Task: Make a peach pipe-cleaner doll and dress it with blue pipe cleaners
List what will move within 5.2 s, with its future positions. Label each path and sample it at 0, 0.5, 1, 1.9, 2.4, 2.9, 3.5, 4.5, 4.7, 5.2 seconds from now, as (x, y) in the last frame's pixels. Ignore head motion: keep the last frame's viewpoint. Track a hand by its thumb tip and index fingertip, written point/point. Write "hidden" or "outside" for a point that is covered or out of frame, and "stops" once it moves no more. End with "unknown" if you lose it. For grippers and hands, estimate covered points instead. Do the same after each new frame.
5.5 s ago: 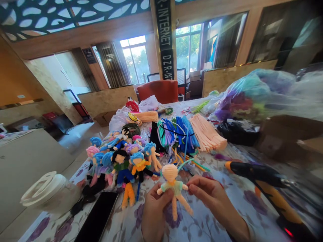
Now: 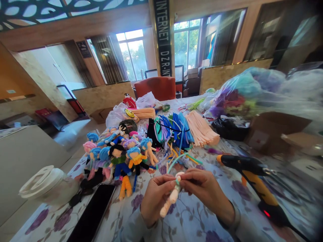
peach pipe-cleaner doll with mint top: (177, 188) (177, 190) (169, 187) (178, 191) (178, 191) (179, 193) (178, 192) (178, 189) (178, 191) (179, 194)
left hand: (178, 182)/(177, 181) (178, 186)/(177, 186) (179, 184)/(179, 185) (181, 188)/(179, 189) (180, 188)/(179, 189) (182, 191)/(180, 191) (181, 189)/(180, 191) (181, 185)/(179, 188) (180, 185)/(179, 188) (181, 190)/(179, 192)
right hand: (179, 182)/(176, 181) (178, 187)/(175, 186) (179, 185)/(175, 184) (179, 191)/(178, 189) (179, 190)/(177, 189) (182, 192)/(180, 192) (180, 190)/(177, 189) (179, 189)/(179, 190) (180, 188)/(180, 190) (180, 192)/(180, 193)

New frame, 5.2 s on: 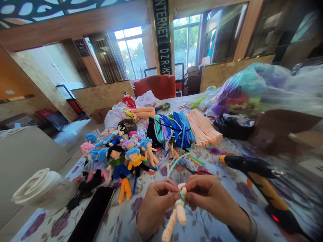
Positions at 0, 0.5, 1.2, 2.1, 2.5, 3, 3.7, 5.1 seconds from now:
right hand: (182, 198)/(182, 197) (182, 198)/(182, 198) (180, 201)/(180, 197) (183, 202)/(185, 201) (182, 197)/(181, 199) (184, 195)/(181, 197) (183, 195)/(180, 197) (183, 192)/(179, 191)

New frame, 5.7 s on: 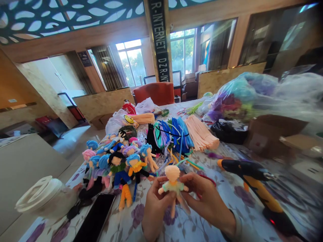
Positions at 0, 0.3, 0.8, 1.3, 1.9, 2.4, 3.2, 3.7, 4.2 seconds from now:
peach pipe-cleaner doll with mint top: (175, 188) (174, 188) (174, 190) (170, 195) (169, 198) (169, 198) (169, 198) (170, 196) (171, 199)
left hand: (176, 191)/(170, 181) (176, 191)/(170, 185) (178, 192)/(173, 189) stops
right hand: (182, 192)/(180, 186) (182, 190)/(182, 191) (185, 190)/(181, 191) (179, 195)/(178, 194) (181, 195)/(179, 199) (181, 196)/(177, 200) (179, 198)/(174, 197) (180, 196)/(176, 190) (179, 197)/(176, 196)

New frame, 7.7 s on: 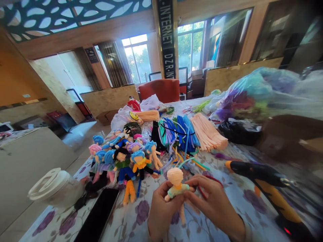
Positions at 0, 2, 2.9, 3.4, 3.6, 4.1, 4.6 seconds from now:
peach pipe-cleaner doll with mint top: (178, 191) (179, 199) (182, 213) (183, 214) (181, 211) (180, 209) (177, 196)
right hand: (186, 191)/(185, 191) (190, 196)/(188, 197) (189, 206)/(188, 205) (186, 205)/(189, 206) (187, 206)/(189, 202) (191, 209)/(194, 210) (190, 200)/(189, 199)

